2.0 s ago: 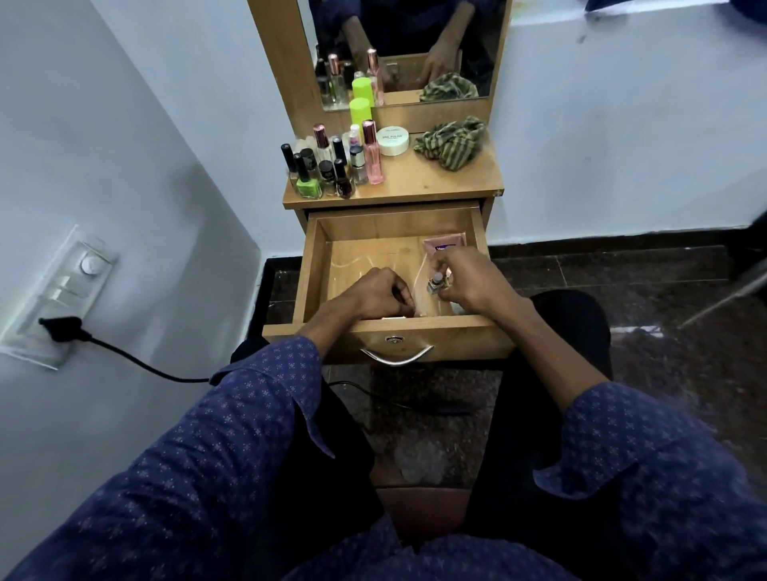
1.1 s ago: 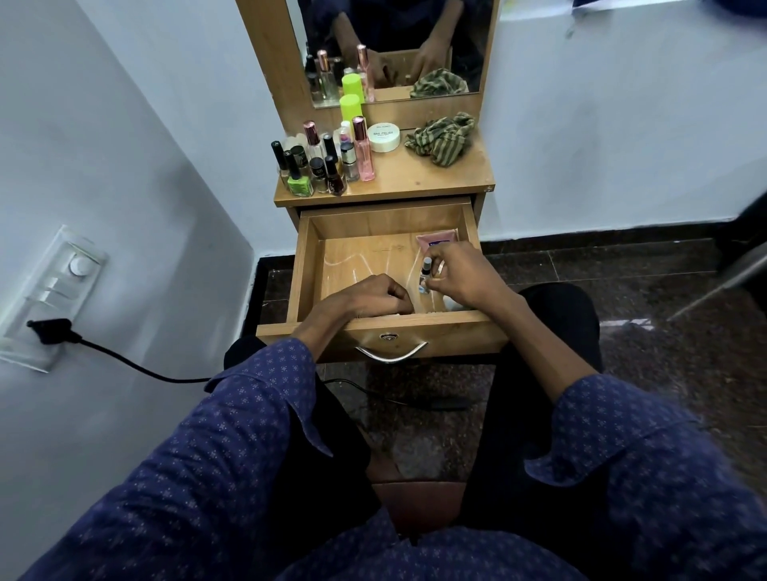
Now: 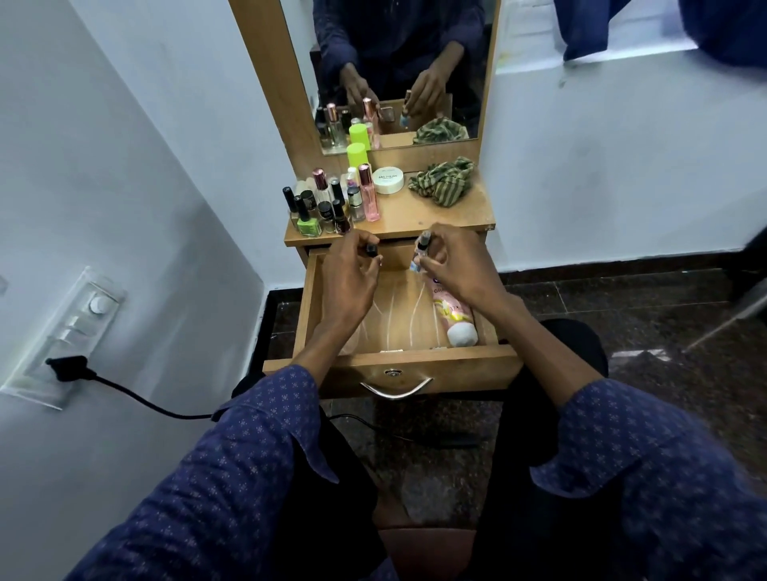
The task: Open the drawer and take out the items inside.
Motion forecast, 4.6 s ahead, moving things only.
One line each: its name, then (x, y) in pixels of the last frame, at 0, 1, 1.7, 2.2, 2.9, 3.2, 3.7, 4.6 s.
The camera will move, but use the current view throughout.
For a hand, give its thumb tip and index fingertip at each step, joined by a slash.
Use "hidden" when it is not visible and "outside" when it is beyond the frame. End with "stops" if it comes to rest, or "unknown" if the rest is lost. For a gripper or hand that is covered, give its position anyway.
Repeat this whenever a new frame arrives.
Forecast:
small blue spray bottle with black top: (419, 252) (382, 177) stops
small pinkish bottle with black cap: (372, 250) (362, 208) stops
pale blue nail polish with black cap: hidden (442, 347) hidden hidden hidden (433, 347) (424, 314) (442, 281)
pink Vaseline lotion tube: (452, 308) (452, 308) (452, 308) (452, 308) (452, 308) (452, 308) (452, 308) (420, 301)
left hand: (380, 258)/(375, 242) (365, 214)/(365, 199) (423, 302)/(426, 301) (440, 344)/(442, 343) (426, 344)/(444, 349) (416, 348)/(431, 333) (414, 317)/(418, 306) (434, 318)/(426, 288)
right hand: (419, 259)/(423, 250) (388, 191)/(391, 178) (431, 269)/(438, 264) (442, 292)/(445, 293) (439, 295)/(441, 297) (438, 296)/(440, 299) (427, 319)/(429, 309) (437, 285)/(452, 277)

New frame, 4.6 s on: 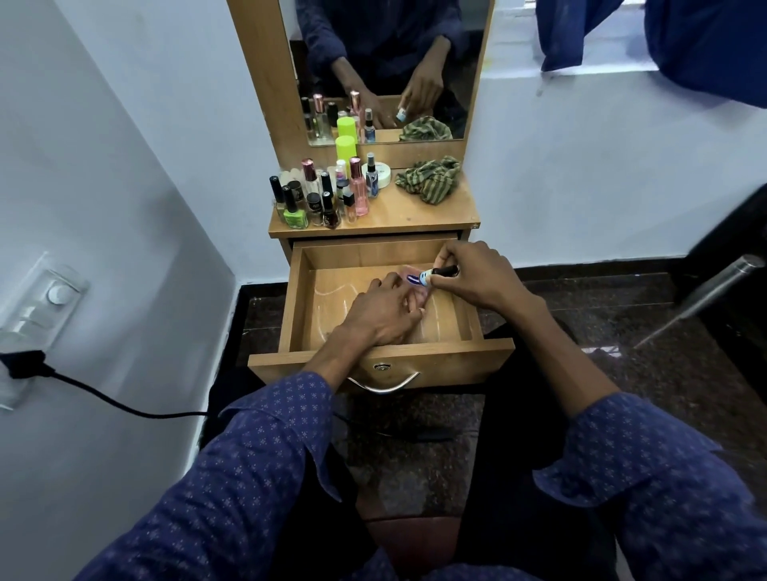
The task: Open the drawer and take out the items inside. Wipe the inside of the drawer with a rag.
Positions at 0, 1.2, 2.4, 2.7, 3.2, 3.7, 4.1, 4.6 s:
pale blue nail polish with black cap: (431, 276) (373, 205) stops
pink Vaseline lotion tube: (411, 295) (404, 266) (396, 149) stops
slim gold vial: hidden hidden hidden hidden (374, 165) (384, 177) stops
green checked rag: (429, 178) (429, 178) (429, 178) (429, 178) (428, 176) (434, 201) (411, 272) (381, 297)
left hand: (421, 312)/(412, 283) (406, 307)/(376, 281) (400, 174)/(391, 145) (403, 172)/(390, 145) (386, 169)/(371, 133) (378, 279)/(382, 260) (331, 297)/(330, 281) (369, 275)/(363, 252)
right hand: (426, 279)/(441, 272) (411, 204)/(434, 197) (395, 170)/(406, 134) (395, 168)/(406, 132) (423, 187)/(418, 160) (428, 219)/(441, 198) (420, 272)/(422, 266) (393, 282)/(378, 274)

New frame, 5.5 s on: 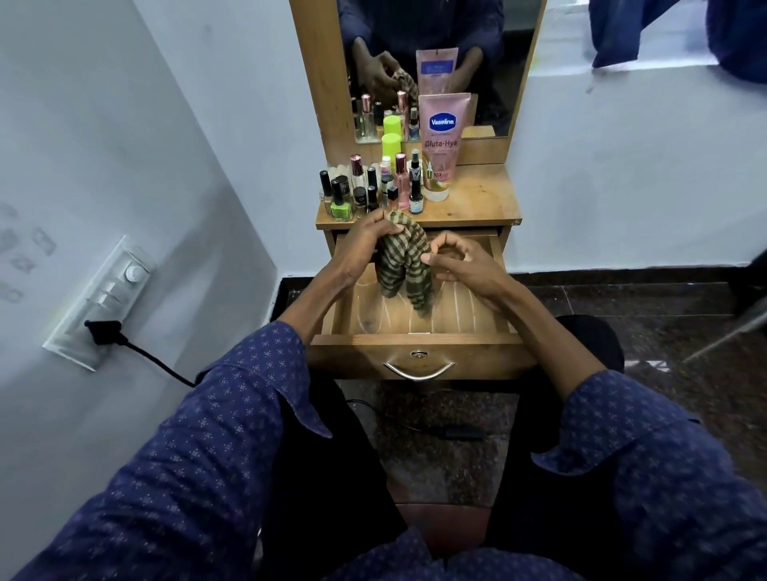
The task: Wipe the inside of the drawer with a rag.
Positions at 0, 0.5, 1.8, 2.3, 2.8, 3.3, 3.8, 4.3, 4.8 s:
green checked rag: (404, 258) (419, 251) (414, 265) (438, 255) (427, 272) (425, 282) (413, 268) (440, 282) (418, 298)
left hand: (400, 228)/(406, 226) (397, 242)/(384, 235) (373, 220)/(378, 216) (405, 254)/(404, 249) (387, 247)/(400, 237) (400, 250)/(411, 236) (378, 242)/(394, 230) (369, 263)/(382, 256) (345, 294)/(349, 264)
right hand: (424, 259)/(430, 257) (431, 239)/(437, 238) (459, 255)/(439, 244) (460, 226)/(450, 232) (462, 256)/(455, 250) (433, 290)/(429, 253) (440, 254)/(433, 248) (449, 229)/(447, 225) (416, 323)/(412, 285)

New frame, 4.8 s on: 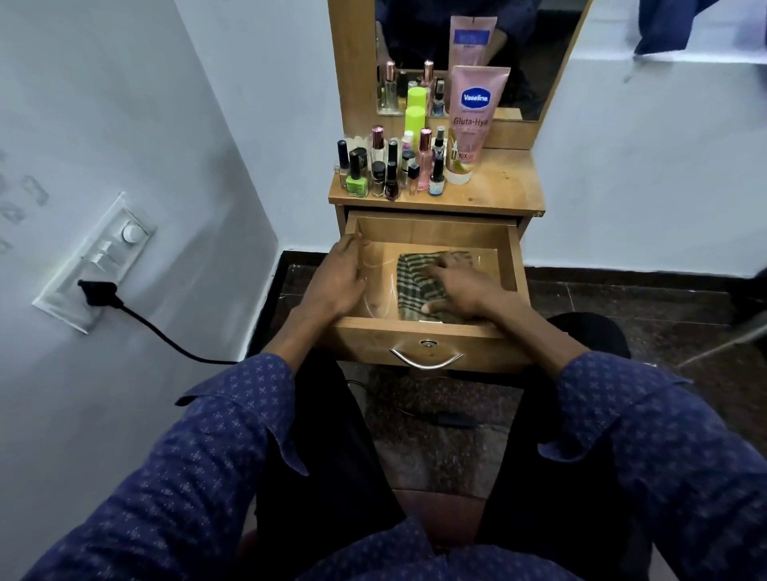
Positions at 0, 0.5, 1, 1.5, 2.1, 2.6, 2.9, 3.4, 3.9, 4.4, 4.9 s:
green checked rag: (429, 285) (375, 296) (381, 269) (395, 272) (395, 272) (395, 272) (395, 272) (385, 272) (378, 284) (384, 260) (431, 263)
small yellow tube with pink cap: hidden hidden hidden hidden (404, 315) (452, 190) (458, 177) stops
left hand: (355, 274)/(361, 243) (354, 273)/(357, 237) (355, 275)/(359, 241) (356, 279)/(359, 241) (355, 280)/(360, 242) (361, 279)/(362, 242) (360, 278)/(360, 239) (357, 280)/(359, 240) (354, 278)/(355, 235) (360, 278)/(357, 237) (376, 275)/(364, 237)
right hand: (425, 310)/(423, 270) (379, 319)/(372, 314) (381, 289)/(374, 270) (400, 316)/(396, 317) (412, 314)/(405, 318) (454, 187)/(466, 175) (456, 180)/(467, 166) (390, 283)/(385, 263) (387, 301)/(380, 284) (394, 274)/(389, 259) (443, 260)/(435, 248)

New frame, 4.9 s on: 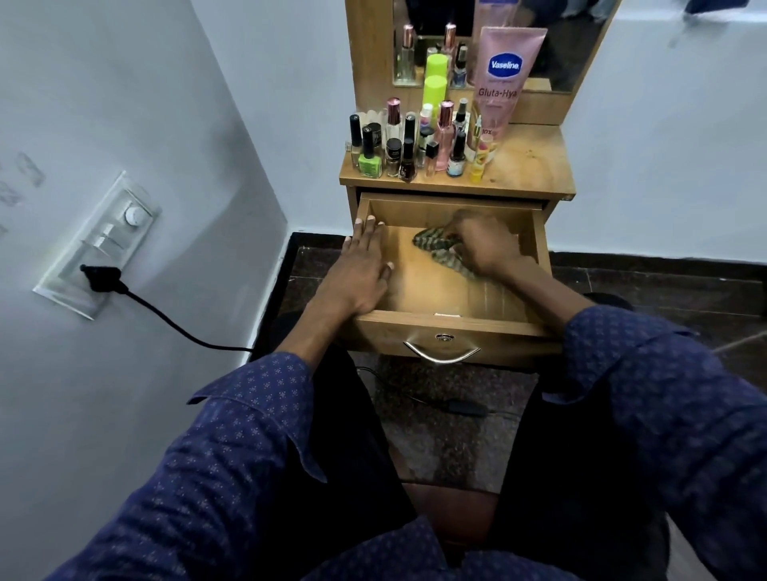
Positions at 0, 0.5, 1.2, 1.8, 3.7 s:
green checked rag: (447, 249) (472, 252) (514, 249) (489, 299) (387, 302)
left hand: (389, 262)/(376, 221) (404, 260)/(379, 220) (396, 265)/(377, 220) (382, 261)/(369, 220) (392, 234)/(374, 219)
right hand: (460, 246)/(452, 233) (487, 237)/(480, 240) (469, 254)/(475, 245) (486, 298)/(488, 293) (394, 298)/(396, 306)

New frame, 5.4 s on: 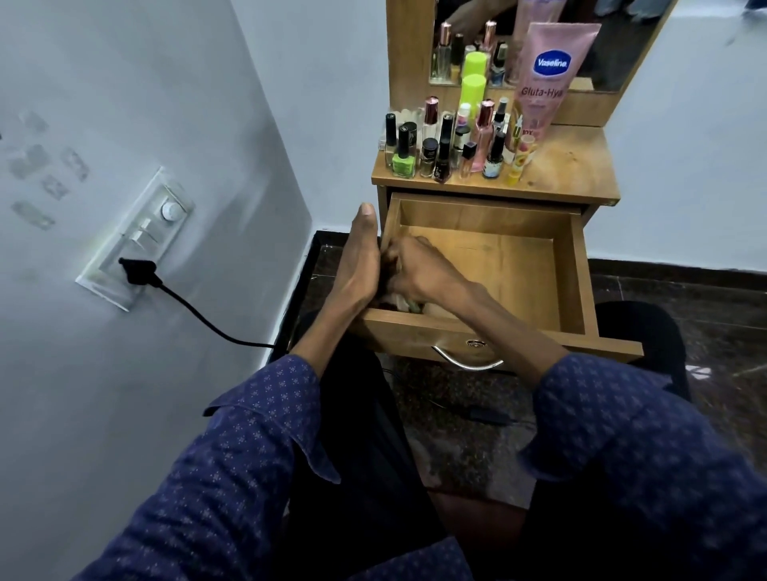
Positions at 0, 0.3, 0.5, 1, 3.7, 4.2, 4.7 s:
green checked rag: hidden hidden hidden (420, 249) hidden (416, 253) (398, 205)

